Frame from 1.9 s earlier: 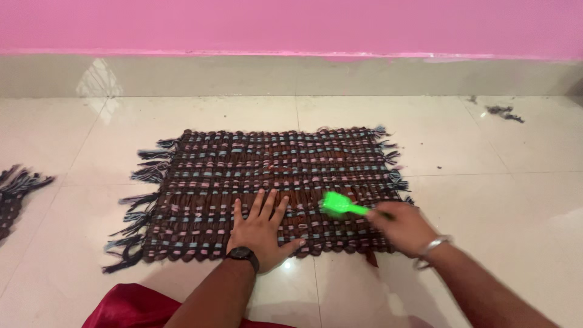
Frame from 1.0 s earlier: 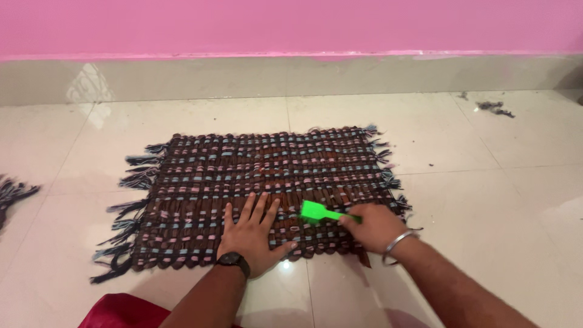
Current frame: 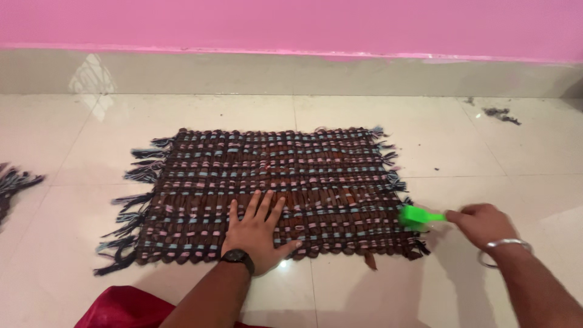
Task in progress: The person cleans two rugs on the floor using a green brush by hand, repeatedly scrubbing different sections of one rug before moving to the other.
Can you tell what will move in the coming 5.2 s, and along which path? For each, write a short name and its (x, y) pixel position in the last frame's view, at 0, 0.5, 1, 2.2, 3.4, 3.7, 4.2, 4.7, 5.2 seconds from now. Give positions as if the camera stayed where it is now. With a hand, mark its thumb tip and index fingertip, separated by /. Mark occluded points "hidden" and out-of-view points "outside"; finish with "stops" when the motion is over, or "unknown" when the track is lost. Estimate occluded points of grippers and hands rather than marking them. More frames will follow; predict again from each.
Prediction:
green scrub brush: (431, 217) (332, 204) (354, 182) (407, 164) (357, 151) (356, 142) (377, 146) (274, 169) (274, 168)
right hand: (445, 213)/(456, 220) (349, 223)/(348, 225) (362, 204)/(363, 204) (401, 182)/(403, 177) (362, 166)/(366, 172) (360, 164)/(362, 168) (378, 167)/(385, 169) (299, 193)/(301, 194) (296, 187)/(302, 194)

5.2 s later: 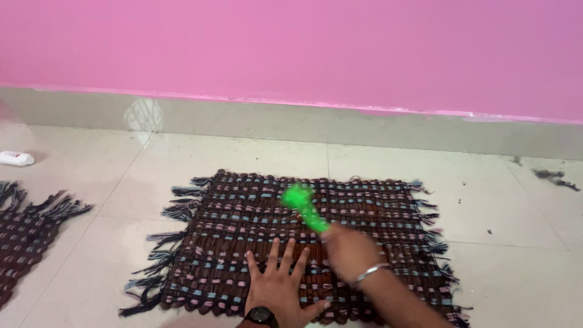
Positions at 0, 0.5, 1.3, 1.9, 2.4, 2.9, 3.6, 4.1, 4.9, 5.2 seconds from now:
green scrub brush: (308, 212) (434, 208) (397, 202) (332, 204) (242, 241) (219, 251) (223, 210) (236, 195) (368, 201) (377, 196)
left hand: (326, 305)/(305, 251) (328, 304)/(307, 249) (328, 306)/(307, 252) (326, 309)/(305, 252) (322, 307)/(305, 252) (323, 308)/(302, 256) (307, 283)/(307, 254) (306, 285)/(307, 256) (320, 309)/(301, 256) (322, 268)/(296, 229)
right hand: (330, 236)/(334, 243) (436, 232)/(440, 235) (403, 224)/(407, 229) (348, 228)/(352, 235) (274, 253)/(281, 256) (248, 258)/(262, 261) (248, 222)/(258, 225) (253, 209)/(263, 218) (379, 216)/(384, 225) (384, 222)/(389, 232)

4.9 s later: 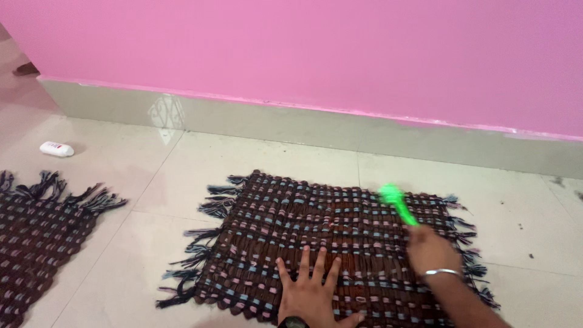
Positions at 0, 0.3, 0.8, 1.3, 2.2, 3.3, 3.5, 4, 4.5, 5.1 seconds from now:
green scrub brush: (402, 210) (412, 205) (410, 210) (387, 253) (310, 244) (249, 268) (208, 265) (214, 276) (223, 269) (242, 257)
left hand: (360, 317)/(336, 262) (361, 275)/(331, 235) (302, 219)/(281, 188) (322, 291)/(306, 244) (315, 240)/(297, 207) (254, 274)/(263, 254) (219, 274)/(233, 256) (217, 285)/(235, 269) (229, 276)/(243, 259) (252, 244)/(253, 237)
right hand: (415, 226)/(419, 235) (419, 232)/(424, 242) (419, 231)/(420, 235) (414, 278)/(410, 281) (352, 288)/(354, 271) (296, 288)/(305, 249) (298, 287)/(306, 250) (292, 289)/(302, 251) (293, 289)/(303, 251) (285, 290)/(294, 252)

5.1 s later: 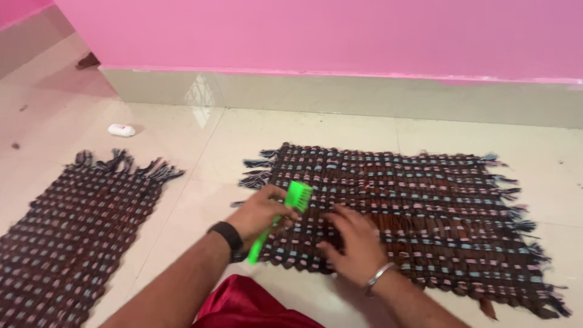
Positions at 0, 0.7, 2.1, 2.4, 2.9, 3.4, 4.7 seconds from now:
green scrub brush: (281, 219) (377, 242) (463, 251) (466, 257) (485, 248) (536, 258) (414, 203)
left hand: (290, 207)/(290, 202) (309, 257)/(302, 215) (408, 272)/(392, 227) (426, 278)/(398, 229) (424, 275)/(397, 227) (425, 277)/(400, 225) (413, 261)/(372, 210)
right hand: (322, 248)/(329, 215) (372, 240)/(369, 227) (449, 251)/(457, 239) (451, 258)/(457, 248) (467, 248)/(475, 237) (515, 252)/(528, 250) (418, 219)/(421, 191)

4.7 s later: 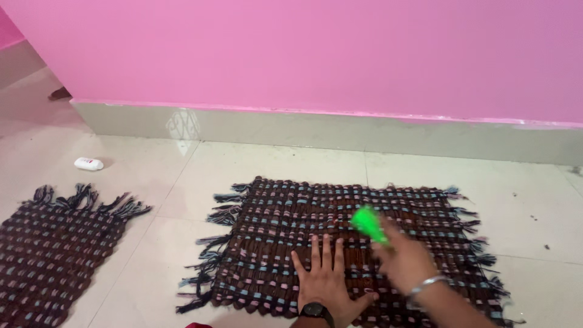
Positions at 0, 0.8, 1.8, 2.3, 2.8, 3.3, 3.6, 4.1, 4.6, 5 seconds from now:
green scrub brush: (379, 236) (351, 229) (331, 222) (446, 210) (436, 207) (380, 231) (489, 226) (444, 227) (402, 250) (507, 248)
left hand: (376, 297)/(339, 244) (378, 298)/(337, 245) (373, 298)/(334, 247) (378, 289)/(339, 242) (385, 280)/(342, 223) (375, 292)/(335, 243) stops
right hand: (382, 252)/(385, 224) (367, 247)/(357, 230) (335, 236)/(338, 237) (446, 220)/(452, 227) (443, 214)/(451, 227) (391, 245)/(396, 251) (486, 236)/(492, 242) (458, 243)/(463, 251) (425, 259)/(432, 267) (517, 264)/(517, 266)

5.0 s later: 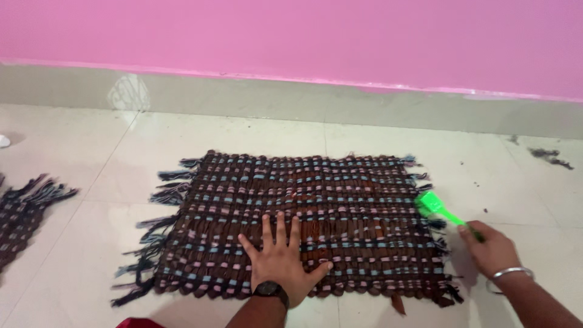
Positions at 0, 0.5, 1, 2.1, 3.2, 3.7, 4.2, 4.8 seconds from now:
green scrub brush: (448, 215) (405, 241) (369, 251) (484, 272) (368, 215) (280, 232) (208, 213) (212, 210)
left hand: (330, 266)/(292, 220) (329, 266)/(293, 221) (327, 266)/(291, 219) (329, 267)/(292, 221) (336, 243)/(317, 233) (279, 237)/(270, 237) (209, 217)/(202, 213) (210, 214)/(210, 210)
right hand: (456, 229)/(456, 231) (420, 254)/(427, 258) (388, 262)/(392, 266) (509, 280)/(514, 284) (381, 243)/(371, 242) (318, 259)/(323, 240) (313, 265)/(322, 231) (300, 260)/(309, 225)

